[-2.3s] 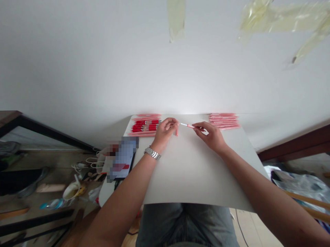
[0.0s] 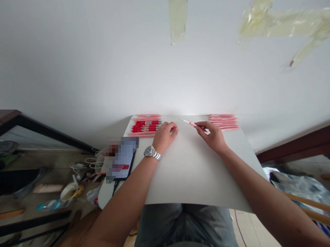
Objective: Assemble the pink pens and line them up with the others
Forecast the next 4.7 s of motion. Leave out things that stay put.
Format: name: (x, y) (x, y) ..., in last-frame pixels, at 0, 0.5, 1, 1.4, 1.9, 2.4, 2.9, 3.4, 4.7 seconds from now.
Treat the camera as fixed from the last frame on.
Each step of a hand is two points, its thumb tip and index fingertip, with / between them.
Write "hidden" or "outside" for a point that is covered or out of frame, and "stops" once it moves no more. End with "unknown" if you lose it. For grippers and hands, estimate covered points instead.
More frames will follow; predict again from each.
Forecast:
pink pen front barrel: (176, 130) (169, 125) (170, 120) (169, 119) (170, 119) (174, 121) (180, 124) stops
left hand: (177, 130)/(177, 130) (173, 127)/(173, 125) (172, 120)/(170, 119) (170, 118)/(167, 118) (172, 119)/(169, 119) (175, 121)/(173, 121) (180, 125)/(179, 123) stops

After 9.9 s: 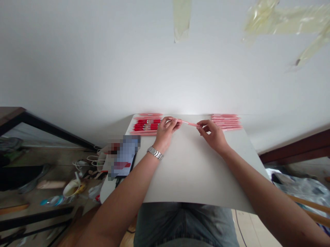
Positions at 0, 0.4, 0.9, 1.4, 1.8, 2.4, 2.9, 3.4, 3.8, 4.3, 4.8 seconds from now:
pink pen body with refill: (188, 123) (188, 123) (188, 122) (188, 122) (188, 122) (194, 124) (195, 132) (195, 139) stops
left hand: (177, 120)/(174, 121) (178, 120)/(176, 120) (177, 120)/(175, 120) (178, 120)/(177, 121) (178, 120)/(177, 120) (182, 124)/(181, 124) (191, 133)/(191, 132) (196, 140)/(197, 139) (197, 140)/(195, 138) (197, 139)/(194, 138) (197, 139)/(192, 136)
right hand: (198, 127)/(199, 126) (200, 125)/(200, 128) (198, 128)/(198, 124) (198, 127)/(198, 126) (198, 127)/(199, 125) (202, 124)/(203, 123) (206, 122)/(207, 127) (201, 126)/(202, 130) (199, 126)/(198, 125) (195, 130)/(196, 121) (194, 131)/(196, 122)

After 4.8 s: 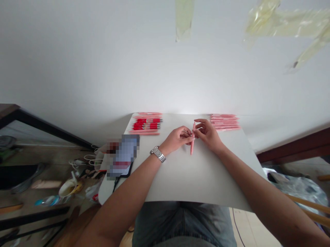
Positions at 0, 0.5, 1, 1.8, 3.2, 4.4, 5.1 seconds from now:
pink pen body with refill: (193, 138) (193, 138) (192, 138) (192, 137) (192, 135) (199, 128) (195, 129)
left hand: (197, 139)/(192, 136) (196, 139)/(192, 137) (197, 138)/(192, 136) (196, 138)/(192, 135) (195, 136)/(192, 133) (186, 125)/(187, 126) (191, 131)/(189, 130)
right hand: (194, 130)/(195, 122) (193, 130)/(195, 122) (193, 130)/(195, 124) (193, 131)/(194, 122) (194, 130)/(194, 120) (197, 130)/(200, 127) (195, 133)/(195, 131)

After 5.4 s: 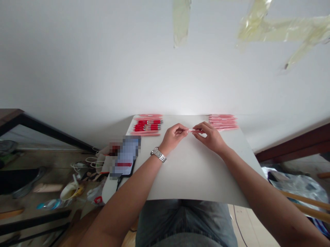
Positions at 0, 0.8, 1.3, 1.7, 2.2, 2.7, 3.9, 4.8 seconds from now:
pink pen body with refill: (195, 130) (200, 127) (217, 122) (220, 128) (225, 128) stops
left hand: (189, 132)/(187, 132) (186, 130)/(186, 130) (182, 128)/(182, 129) (182, 128)/(182, 129) (182, 128)/(182, 129) (181, 127)/(181, 129) (183, 129)/(183, 131) (168, 123)/(170, 121)
right hand: (194, 133)/(194, 131) (199, 130)/(196, 128) (216, 123)/(212, 121) (222, 122)/(219, 121) (222, 122)/(219, 122) (209, 123)/(208, 124) (196, 129)/(201, 134) (196, 129)/(200, 134)

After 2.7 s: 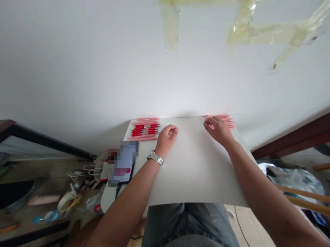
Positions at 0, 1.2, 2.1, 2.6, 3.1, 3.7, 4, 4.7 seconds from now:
pink click pen: (146, 119) (146, 119) (146, 119) (146, 119) (148, 118) (148, 117) (148, 116) (176, 121)
left hand: (178, 130)/(178, 131) (180, 131)/(180, 133) (165, 126)/(167, 124) (145, 118)/(147, 118) (145, 119)/(146, 121) (145, 119)/(143, 121) (145, 119)/(143, 120) (178, 124)/(175, 124)
right hand: (206, 124)/(205, 125) (194, 131)/(198, 135) stops

